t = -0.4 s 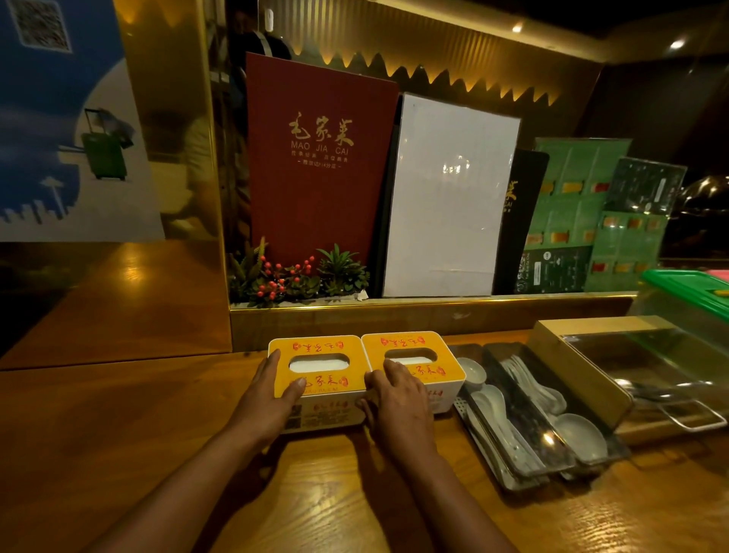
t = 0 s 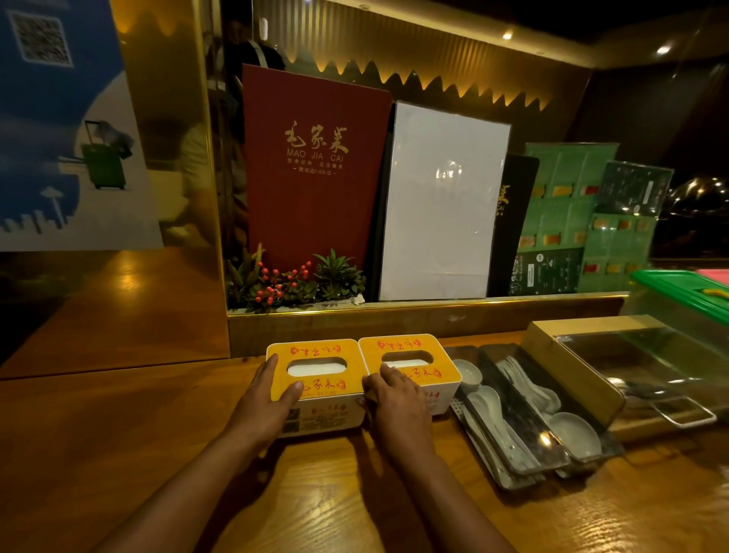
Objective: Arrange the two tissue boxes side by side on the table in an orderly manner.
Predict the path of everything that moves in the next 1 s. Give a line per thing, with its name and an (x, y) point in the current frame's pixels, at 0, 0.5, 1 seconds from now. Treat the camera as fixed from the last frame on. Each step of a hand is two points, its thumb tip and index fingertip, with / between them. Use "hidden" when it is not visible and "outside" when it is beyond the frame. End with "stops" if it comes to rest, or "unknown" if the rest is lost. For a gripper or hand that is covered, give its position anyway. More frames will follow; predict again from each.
right hand: (359, 399)/(363, 378) (362, 412)/(366, 369) (396, 404)/(401, 362)

